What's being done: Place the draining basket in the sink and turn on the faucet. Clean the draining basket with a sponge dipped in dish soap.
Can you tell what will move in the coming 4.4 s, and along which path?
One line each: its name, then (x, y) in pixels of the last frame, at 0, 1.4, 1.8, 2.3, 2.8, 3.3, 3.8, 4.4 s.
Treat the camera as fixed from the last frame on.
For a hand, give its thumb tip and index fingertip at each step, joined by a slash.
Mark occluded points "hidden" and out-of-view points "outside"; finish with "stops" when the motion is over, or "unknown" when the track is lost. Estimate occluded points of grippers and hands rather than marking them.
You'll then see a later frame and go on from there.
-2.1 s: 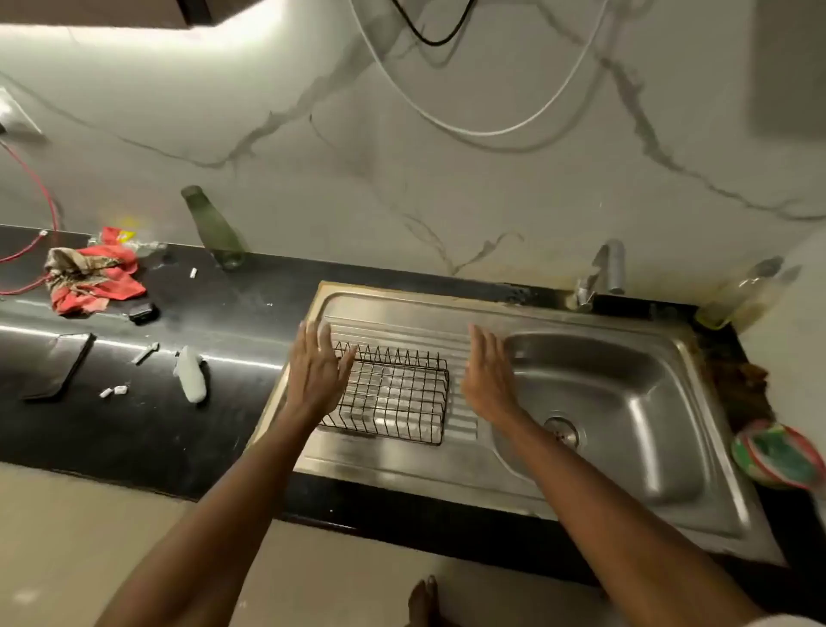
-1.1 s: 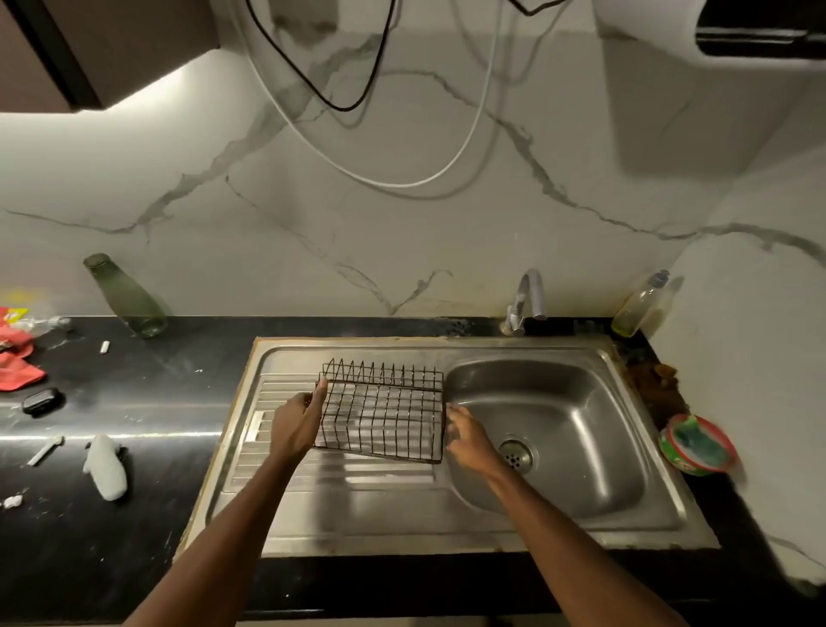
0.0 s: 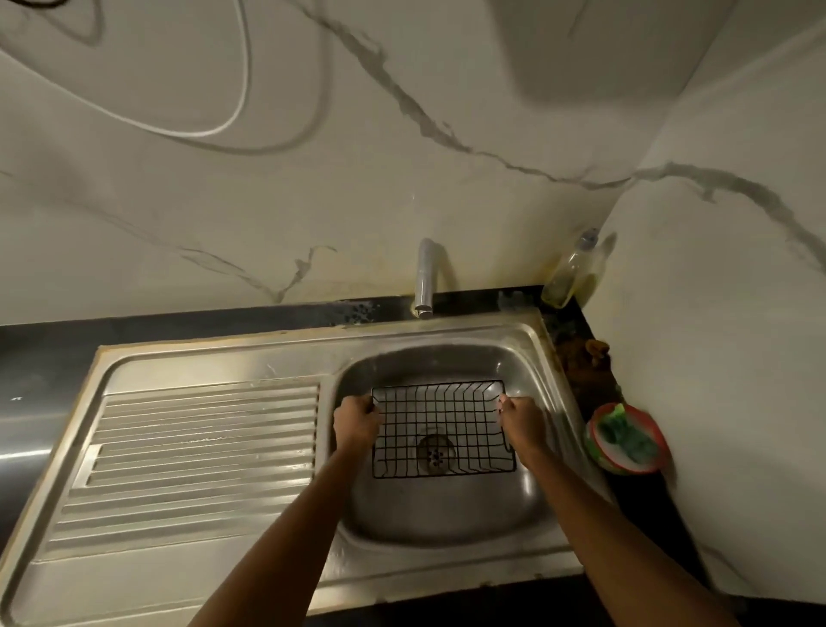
green sponge: (629, 436) (629, 436) (629, 436) (629, 436) (616, 422) (610, 419) (620, 428) hidden
left hand: (375, 412)/(380, 417) (417, 317)/(414, 318) (410, 315)/(422, 325) (422, 393)/(425, 401) (589, 452)/(572, 430) (592, 449)/(582, 425) (593, 455)/(582, 427) (582, 455)/(572, 430)
right hand: (503, 396)/(499, 413) (465, 460)/(465, 461) (445, 431)/(446, 434) (474, 390)/(471, 384) (597, 431)/(640, 428) (603, 425)/(625, 416) (612, 427)/(637, 419) (647, 435)/(644, 422)

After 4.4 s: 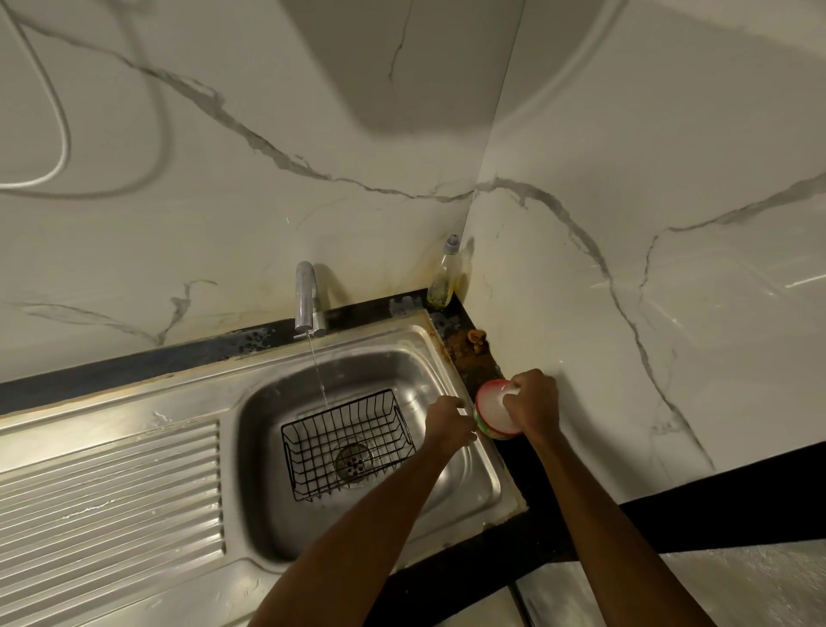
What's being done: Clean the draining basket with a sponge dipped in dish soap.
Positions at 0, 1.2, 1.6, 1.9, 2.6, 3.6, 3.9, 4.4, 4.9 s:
black wire draining basket: (347, 445) (347, 445) (349, 442) (347, 436) (352, 405) (340, 412) (349, 389) (350, 395) (335, 401)
green sponge: hidden (396, 388) (369, 380) (315, 380) (293, 402) (354, 376) (279, 418) (283, 405) (321, 379)
left hand: (470, 431)/(461, 411) (301, 459)/(296, 463) (308, 450)/(302, 436) (303, 426)/(295, 425) (298, 411)/(292, 402) (297, 425)/(289, 408) (318, 424)/(296, 412) (309, 429)/(293, 408) (318, 439)/(289, 406)
right hand: (514, 401)/(511, 392) (396, 396)/(391, 381) (344, 391)/(357, 377) (317, 389)/(320, 363) (334, 397)/(306, 376) (381, 383)/(362, 361) (298, 417)/(277, 407) (325, 389)/(301, 378) (346, 376)/(328, 362)

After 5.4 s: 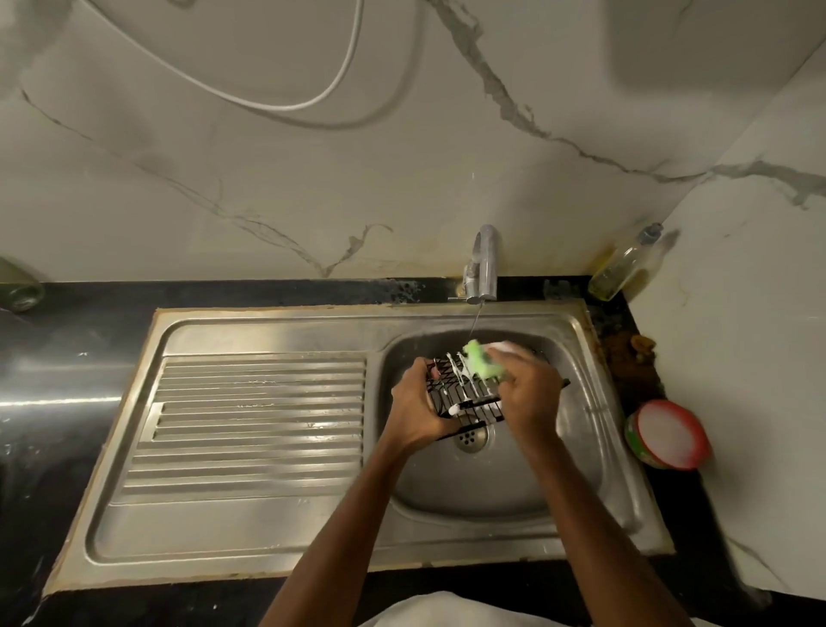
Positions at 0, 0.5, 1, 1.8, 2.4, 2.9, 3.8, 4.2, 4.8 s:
green sponge: (483, 359) (511, 370) (529, 371) (530, 353) (537, 342) (550, 352) (489, 382) (475, 381) (512, 382)
left hand: (467, 415)/(443, 376) (465, 415)/(446, 372) (461, 414)/(437, 375) (457, 422)/(440, 374) (473, 422)/(441, 362) (463, 412)/(438, 355) (473, 418)/(442, 365) (481, 414)/(448, 363) (472, 413)/(440, 331)
right hand: (515, 372)/(497, 340) (535, 381)/(521, 352) (537, 382)/(524, 357) (554, 363)/(541, 341) (546, 360)/(536, 335) (568, 379)/(558, 353) (529, 392)/(509, 364) (504, 394)/(491, 374) (513, 394)/(514, 391)

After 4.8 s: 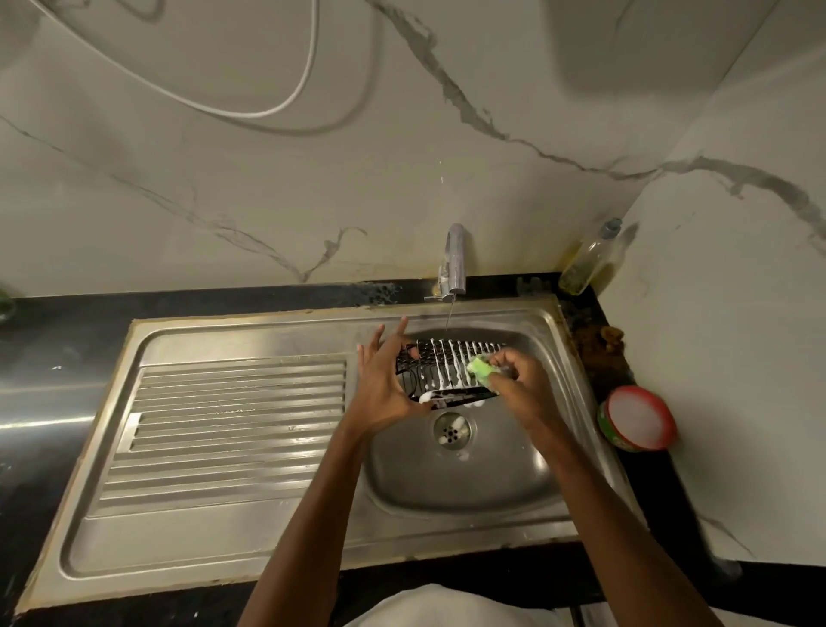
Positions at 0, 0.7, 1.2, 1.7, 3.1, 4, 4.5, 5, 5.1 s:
black wire draining basket: (452, 372) (445, 374) (444, 402) (447, 400) (441, 403) (444, 403) (442, 398) stops
green sponge: (484, 371) (490, 382) (467, 400) (454, 335) (481, 345) (436, 377) (430, 384) (437, 385) (482, 348)
left hand: (445, 402)/(414, 325) (411, 386)/(378, 378) (419, 338)/(457, 357) (426, 334)/(445, 373) (400, 319)/(410, 366) (414, 322)/(418, 366) (405, 323)/(417, 367) stops
right hand: (485, 382)/(486, 380) (486, 383)/(491, 380) (468, 405)/(468, 399) (485, 343)/(464, 315) (513, 360)/(497, 327) (468, 379)/(438, 350) (453, 391)/(434, 365) (481, 379)/(456, 353) (514, 354)/(506, 322)

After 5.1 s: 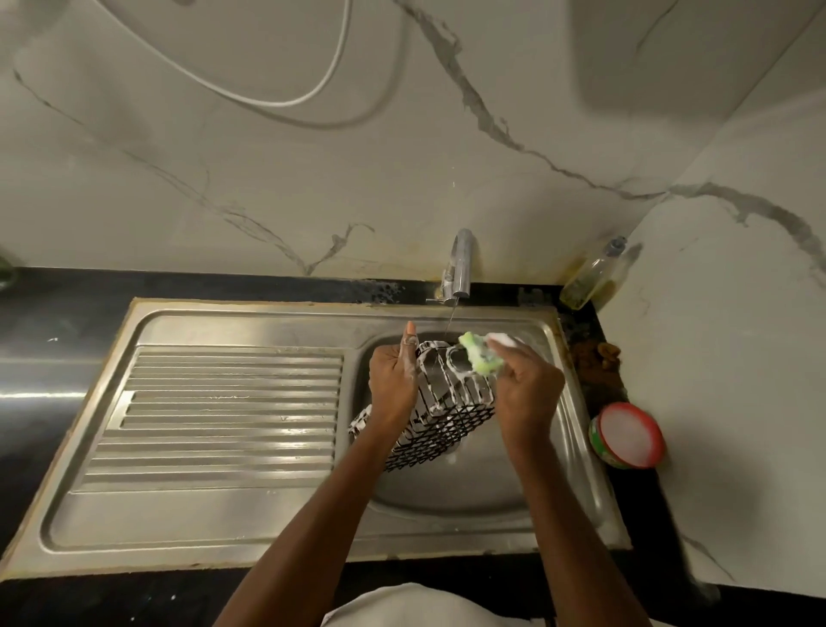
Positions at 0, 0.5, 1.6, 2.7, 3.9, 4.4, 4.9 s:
black wire draining basket: (432, 402) (432, 398) (440, 391) (427, 390) (437, 389) (446, 383) (452, 408)
green sponge: (481, 353) (470, 351) (434, 369) (423, 376) (454, 377) (516, 335) (485, 350)
left hand: (411, 325)/(417, 368) (410, 331)/(418, 368) (406, 335)/(413, 367) (391, 317)/(404, 363) (386, 326)/(382, 319) (386, 330)/(404, 318) (433, 323)/(441, 363)
right hand: (512, 361)/(507, 328) (487, 372)/(473, 340) (474, 390)/(452, 361) (451, 386)/(437, 370) (498, 391)/(476, 366) (513, 357)/(513, 330) (508, 364)/(504, 340)

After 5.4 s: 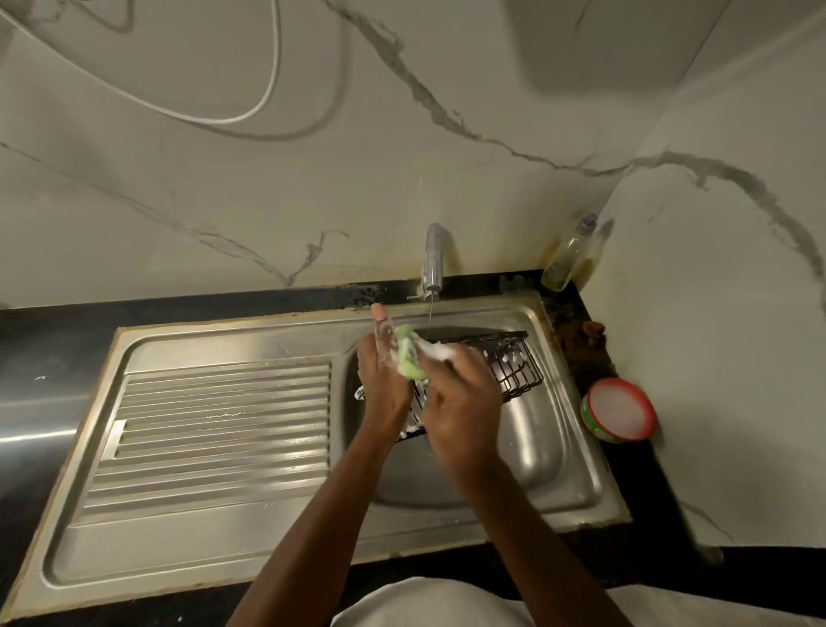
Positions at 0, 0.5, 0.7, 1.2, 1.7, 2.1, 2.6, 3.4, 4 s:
black wire draining basket: (454, 383) (444, 381) (453, 373) (435, 353) (435, 362) (429, 372) (415, 370) (409, 403) (405, 403)
green sponge: (410, 353) (457, 337) (428, 347) (417, 365) (429, 377) (450, 361) (420, 362) (399, 359) (417, 347)
left hand: (395, 324)/(390, 305) (400, 327)/(409, 332) (393, 330)/(396, 325) (377, 310)/(380, 359) (373, 328)/(375, 364) (369, 334)/(371, 373) (371, 323)/(372, 365) (367, 323)/(393, 355) (361, 322)/(404, 357)
right hand: (444, 372)/(427, 344) (457, 361)/(455, 331) (460, 362)/(455, 334) (452, 379)/(429, 349) (471, 370)/(458, 359) (485, 360)/(470, 347) (456, 380)/(439, 356) (425, 380)/(412, 351) (453, 369)/(432, 334)

